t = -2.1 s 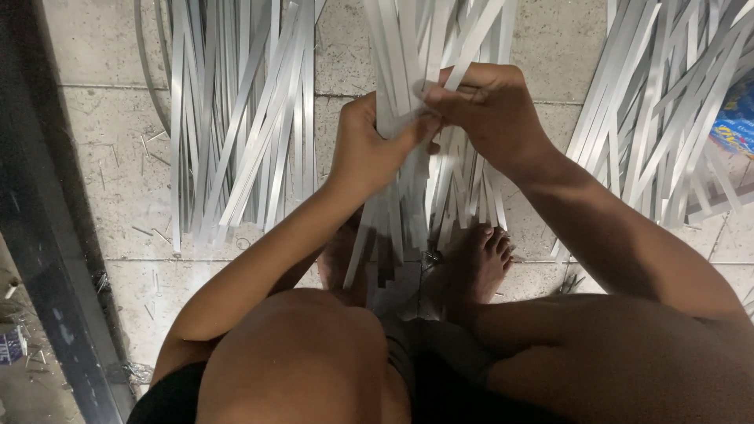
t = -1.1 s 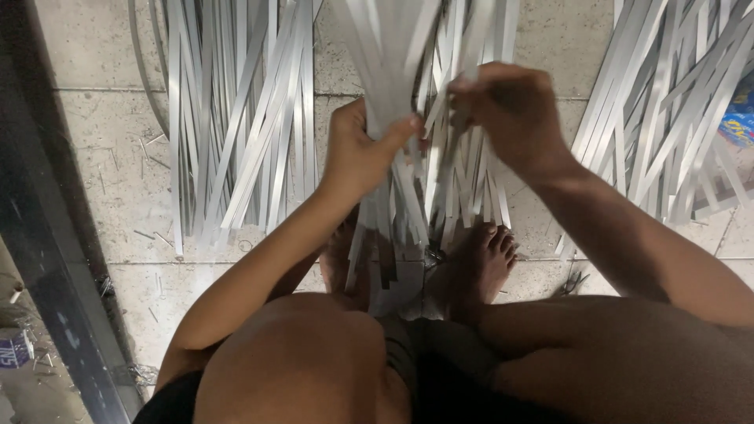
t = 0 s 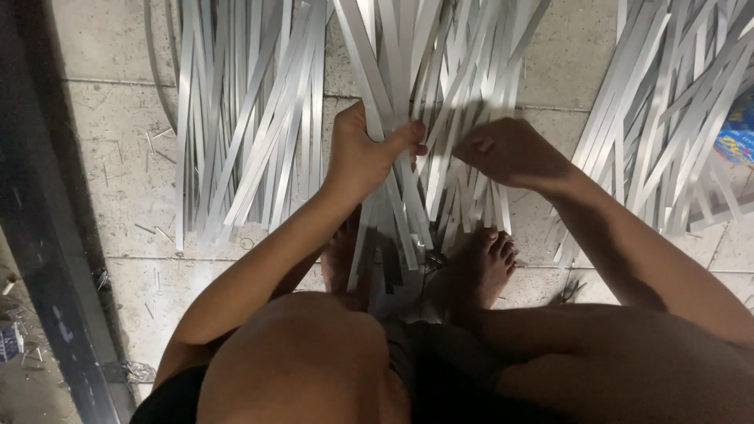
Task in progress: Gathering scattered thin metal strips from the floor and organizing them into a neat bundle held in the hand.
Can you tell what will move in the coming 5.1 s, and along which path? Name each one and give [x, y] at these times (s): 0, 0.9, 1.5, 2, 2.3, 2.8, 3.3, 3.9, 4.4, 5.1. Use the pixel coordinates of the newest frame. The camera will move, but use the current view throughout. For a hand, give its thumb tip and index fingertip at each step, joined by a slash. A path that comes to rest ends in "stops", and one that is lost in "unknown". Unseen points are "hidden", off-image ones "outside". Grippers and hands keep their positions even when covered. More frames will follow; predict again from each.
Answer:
bundle of thin metal strips: [389, 106] [262, 37] [305, 49] [433, 108] [436, 113] [401, 117] [403, 117] [402, 115] [389, 111] [386, 113]
left hand: [420, 118]/[408, 119] outside/[312, 42] [367, 59]/[334, 41] [435, 154]/[430, 175] [440, 159]/[447, 170] [412, 147]/[426, 156] [427, 158]/[431, 167] [427, 158]/[426, 168] [413, 146]/[419, 162] [410, 146]/[420, 156]
right hand: [453, 148]/[454, 146] [317, 105]/[351, 127] [315, 126]/[324, 97] [455, 130]/[453, 103] [432, 126]/[427, 131] [464, 83]/[453, 83] [435, 121]/[435, 131] [421, 138]/[428, 120] [478, 106]/[474, 108] [493, 102]/[490, 109]

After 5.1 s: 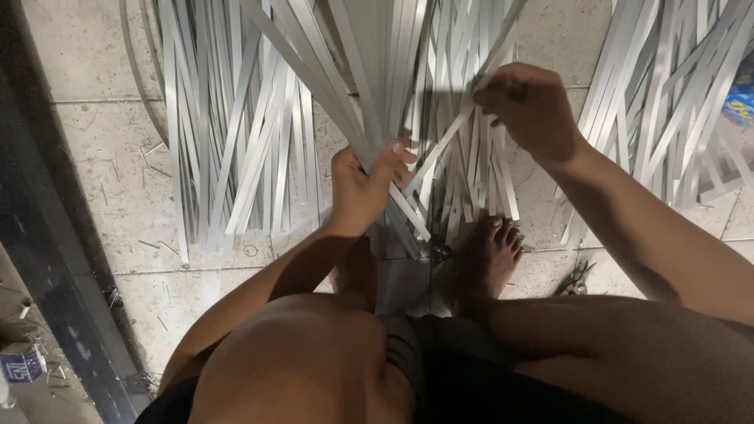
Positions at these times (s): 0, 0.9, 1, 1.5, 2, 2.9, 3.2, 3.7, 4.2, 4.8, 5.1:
bundle of thin metal strips: [372, 112] [366, 109] [354, 110] [356, 105] [390, 105] [373, 103] [390, 102] [395, 101] [352, 102] [311, 94] [339, 93]
thin metal strip: hidden hidden hidden hidden [449, 55] [499, 73] hidden hidden hidden hidden hidden
thin metal strip: hidden hidden hidden hidden hidden hidden hidden [468, 75] [516, 64] hidden hidden
thin metal strip: hidden hidden hidden hidden hidden hidden hidden hidden hidden [510, 89] [507, 74]
left hand: [399, 144]/[411, 152] [389, 139]/[403, 146] [380, 135]/[393, 139] [380, 134]/[394, 146] [408, 144]/[422, 154] [396, 142]/[412, 152] [407, 148]/[419, 178] [411, 145]/[427, 154] [381, 136]/[399, 150] [346, 120]/[363, 135] [371, 127]/[388, 134]
right hand: [483, 90]/[479, 97] [493, 84]/[489, 101] [506, 82]/[511, 96] [505, 81]/[508, 99] [445, 109]/[434, 109] [493, 78]/[482, 96] [469, 99]/[500, 52] [449, 99]/[455, 113] [525, 40]/[521, 66] [504, 91]/[504, 107] [518, 72]/[540, 86]

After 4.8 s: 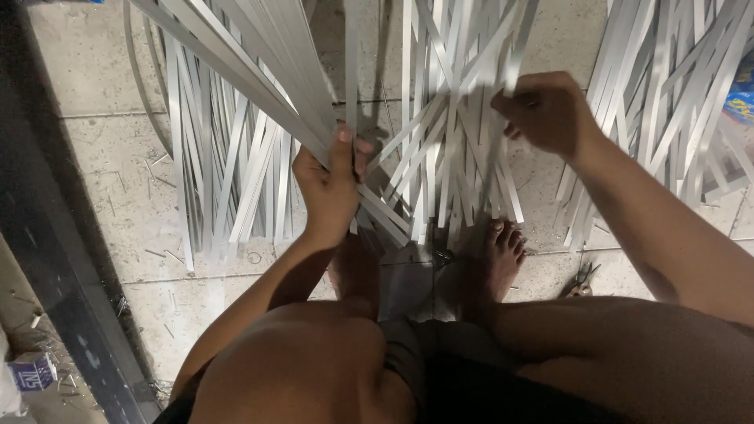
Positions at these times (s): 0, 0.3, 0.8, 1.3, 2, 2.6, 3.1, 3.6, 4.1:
bundle of thin metal strips: [309, 106] [336, 104] [373, 101] [453, 109] [443, 44] [367, 98] [441, 42] [551, 15] [445, 95]
pile of thin metal strips: [450, 106] [450, 106] [450, 106] [450, 106] [450, 106] [450, 106] [460, 114] [494, 101] [491, 93]
thin metal strip: [507, 94] [504, 80] [523, 73] hidden hidden hidden hidden hidden hidden
left hand: [344, 130]/[361, 145] [369, 136]/[386, 142] [388, 149]/[401, 151] [460, 190]/[459, 205] [419, 97]/[414, 105] [404, 106]/[370, 98] [415, 170]/[384, 136] [462, 141]/[447, 108] [460, 143]/[460, 126]
right hand: [501, 97]/[502, 113] [514, 78]/[536, 92] [523, 49]/[501, 78] [438, 112]/[422, 101] [371, 59]/[403, 101] [394, 89]/[397, 95] [413, 44]/[407, 43] [592, 4]/[587, 17] [437, 73]/[424, 74]

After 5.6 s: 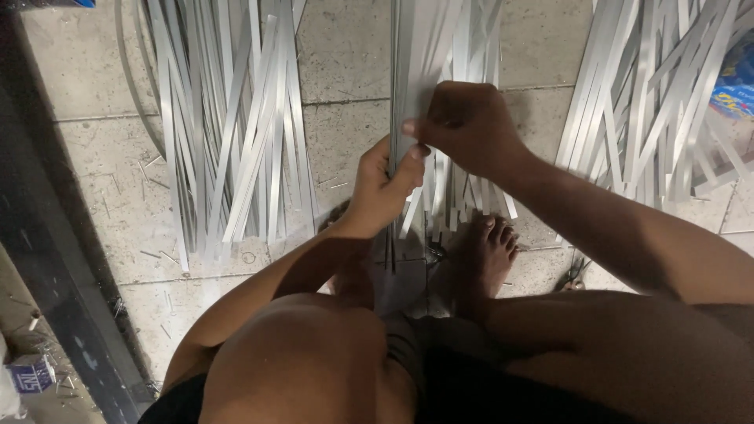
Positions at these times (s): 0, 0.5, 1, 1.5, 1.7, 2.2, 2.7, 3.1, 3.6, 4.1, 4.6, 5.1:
bundle of thin metal strips: [410, 106] [394, 111] [396, 113] [392, 113] [378, 117] [365, 120] [379, 121] [378, 121] [380, 133] [346, 137] [401, 130] [376, 136]
thin metal strip: hidden hidden hidden hidden [438, 77] [466, 69] hidden hidden hidden hidden hidden hidden
thin metal strip: hidden hidden hidden hidden hidden hidden [430, 73] [468, 93] hidden hidden hidden hidden
thin metal strip: hidden hidden hidden hidden hidden hidden hidden hidden [445, 74] [618, 30] hidden hidden
left hand: [414, 148]/[420, 164] [402, 142]/[411, 144] [407, 147]/[417, 148] [415, 152]/[422, 158] [407, 146]/[414, 152] [394, 142]/[402, 148] [407, 145]/[416, 151] [398, 145]/[408, 151] [408, 146]/[414, 151] [352, 120]/[380, 142] [416, 128]/[432, 148] [395, 123]/[405, 140]
right hand: [408, 124]/[419, 129] [438, 90]/[436, 101] [429, 99]/[427, 114] [419, 108]/[421, 121] [430, 101]/[429, 113] [466, 68]/[473, 87] [438, 95]/[433, 88] [464, 88]/[477, 97] [447, 85]/[443, 98] outside/[569, 11] [409, 100]/[430, 118] [474, 53]/[468, 76]

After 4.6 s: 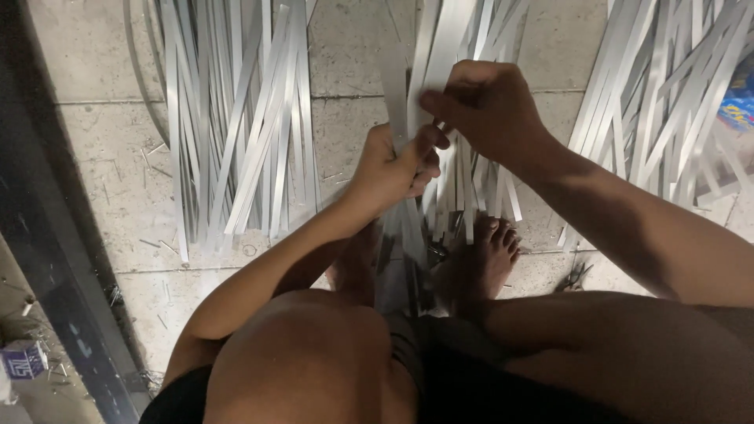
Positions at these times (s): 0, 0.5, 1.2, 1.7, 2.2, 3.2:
bundle of thin metal strips: [412, 130] [387, 135] [312, 128] [318, 133] [393, 132] [372, 134]
thin metal strip: hidden [479, 64] [531, 56] [537, 82] hidden hidden
left hand: [428, 128]/[443, 149] [407, 123]/[416, 140] [320, 109]/[341, 114] [335, 110]/[357, 128] [410, 127]/[426, 131] [396, 127]/[410, 136]
right hand: [422, 100]/[443, 119] [491, 55]/[484, 78] [589, 4]/outside [556, 24]/[554, 24] [419, 84]/[427, 106] [428, 99]/[414, 100]

